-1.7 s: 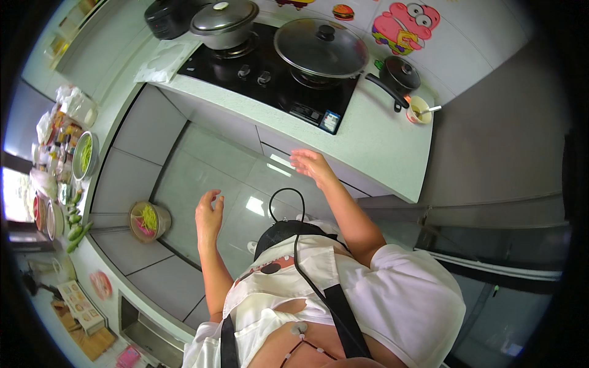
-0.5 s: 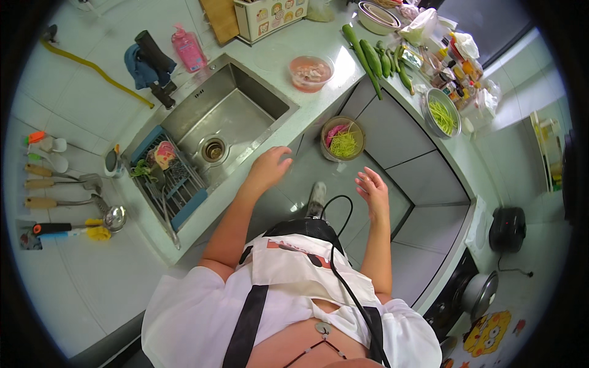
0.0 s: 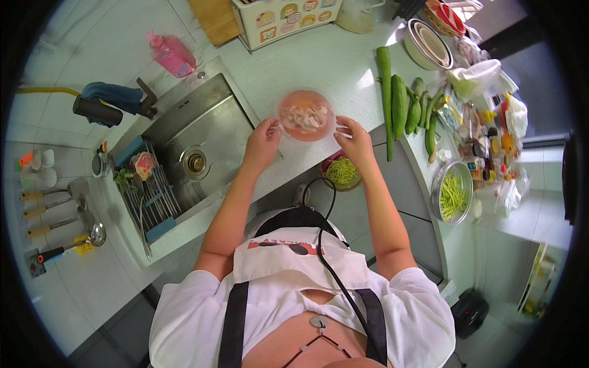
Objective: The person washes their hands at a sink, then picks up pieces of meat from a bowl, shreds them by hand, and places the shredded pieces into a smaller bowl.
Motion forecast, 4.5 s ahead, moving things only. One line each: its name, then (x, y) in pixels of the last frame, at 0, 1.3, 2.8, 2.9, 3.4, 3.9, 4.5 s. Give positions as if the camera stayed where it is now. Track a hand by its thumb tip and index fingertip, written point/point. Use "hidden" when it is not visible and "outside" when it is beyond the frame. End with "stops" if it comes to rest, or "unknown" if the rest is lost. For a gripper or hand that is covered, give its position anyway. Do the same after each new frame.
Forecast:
left hand: (278, 132)/(278, 121) (284, 125)/(287, 114) (279, 122)/(278, 114) (279, 121)/(278, 113) (286, 103)/(287, 98) (290, 92)/(308, 93) (304, 101)/(310, 101)
right hand: (337, 136)/(339, 120) (310, 136)/(317, 107) (293, 114)/(292, 114) (294, 113)/(291, 116) (305, 106)/(300, 107) (302, 112)/(304, 97) (315, 120)/(309, 103)

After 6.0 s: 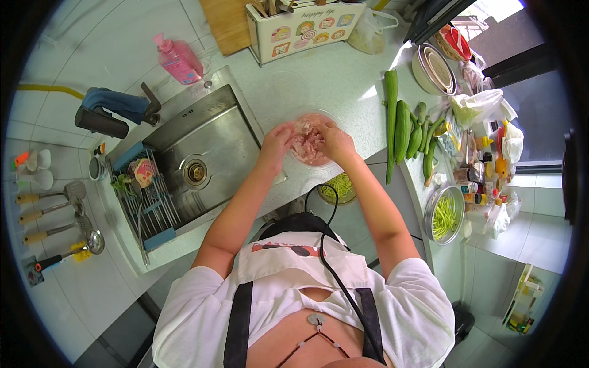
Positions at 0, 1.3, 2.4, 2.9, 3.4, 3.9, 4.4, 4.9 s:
left hand: (288, 130)/(294, 124) (283, 135)/(288, 131) (283, 138)/(288, 134) (292, 139)/(295, 131) (302, 138)/(301, 129) (292, 132)/(294, 124) (282, 133)/(287, 128) (280, 134)/(285, 129)
right hand: (320, 144)/(315, 127) (320, 138)/(313, 119) (320, 140)/(315, 133) (328, 132)/(324, 126) (330, 136)/(323, 123) (317, 132)/(313, 119) (303, 143)/(298, 122) (300, 152)/(294, 129)

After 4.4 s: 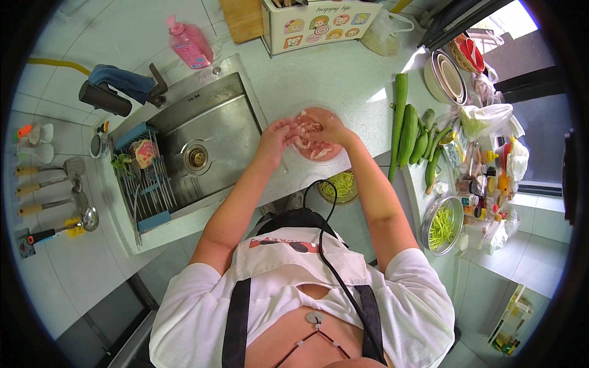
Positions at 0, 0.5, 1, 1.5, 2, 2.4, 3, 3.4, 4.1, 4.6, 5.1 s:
right hand: (307, 137)/(304, 116) (303, 146)/(299, 123) (300, 146)/(299, 126) (308, 132)/(305, 120) (322, 139)/(311, 118) (314, 147)/(303, 125) (315, 132)/(310, 125) (326, 134)/(314, 119) (312, 155)/(302, 128) (313, 156)/(310, 140) (313, 136)/(307, 127)

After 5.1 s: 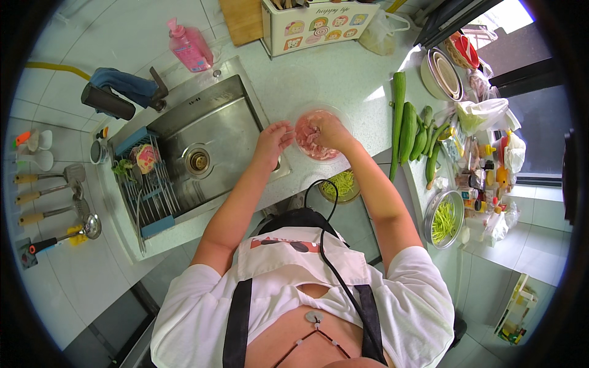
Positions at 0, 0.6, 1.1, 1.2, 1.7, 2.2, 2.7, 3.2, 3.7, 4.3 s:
bunch of raw meat pieces: (317, 137) (319, 130) (324, 121) (325, 120) (326, 121) (328, 123) (332, 119) (337, 114) (333, 112) (317, 129)
left hand: (283, 127)/(288, 123) (286, 126)/(291, 121) (288, 125)/(292, 121) (289, 125)/(294, 121) (290, 125)/(295, 120) (292, 125)/(297, 121) (304, 121)/(310, 118) (310, 116)/(316, 115) (317, 110)/(330, 110) (306, 108)/(318, 109)
right hand: (315, 137)/(309, 127) (326, 125)/(320, 110) (333, 117)/(329, 100) (336, 116)/(330, 97) (336, 117)/(331, 96) (341, 119)/(332, 100) (344, 113)/(335, 94) (348, 108)/(339, 89) (338, 111)/(332, 94) (325, 140)/(311, 118)

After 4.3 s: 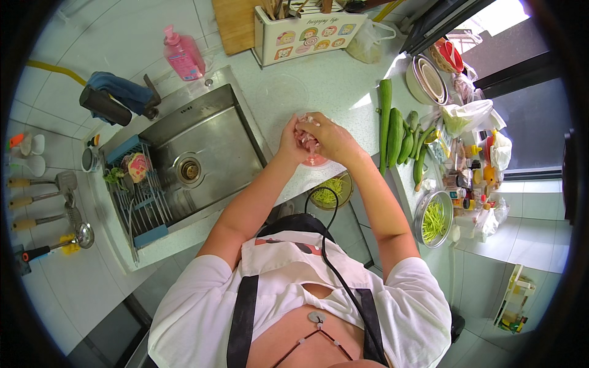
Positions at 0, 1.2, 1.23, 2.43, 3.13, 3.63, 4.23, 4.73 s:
bunch of raw meat pieces: (307, 136) (307, 133) (306, 133) (295, 129) (290, 127) stops
left hand: (295, 116)/(308, 116) (292, 116)/(302, 114) (291, 116)/(302, 114) (284, 111)/(294, 111) (280, 109)/(289, 108) (279, 108)/(287, 106) (274, 110)/(284, 107) (274, 111)/(285, 109)
right hand: (315, 146)/(302, 125) (330, 132)/(322, 126) (328, 133)/(320, 126) (312, 147)/(310, 124) (298, 156)/(291, 140) (290, 155)/(290, 149) (298, 153)/(296, 142) (316, 123)/(315, 125)

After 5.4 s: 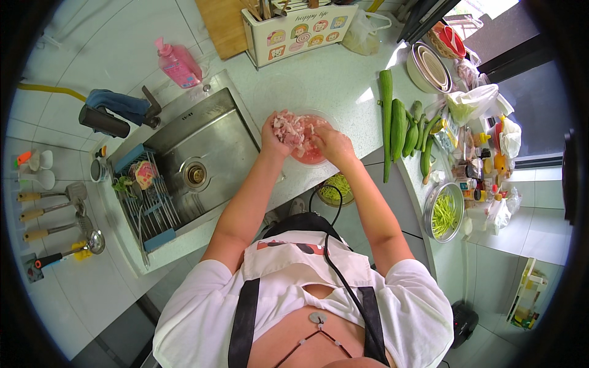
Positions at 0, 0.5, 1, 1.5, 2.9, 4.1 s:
bunch of raw meat pieces: (289, 129) (283, 127) (294, 127) (300, 132) (307, 130) (311, 134)
left hand: (275, 112)/(285, 109) (270, 112)/(279, 109) (283, 112)/(291, 108) (293, 113)/(302, 112) (298, 109)/(301, 106) (292, 114)/(291, 114)
right hand: (313, 137)/(317, 130) (316, 131)/(316, 126) (310, 137)/(314, 125) (308, 138)/(305, 129) (326, 119)/(314, 119) (328, 122)/(328, 119)

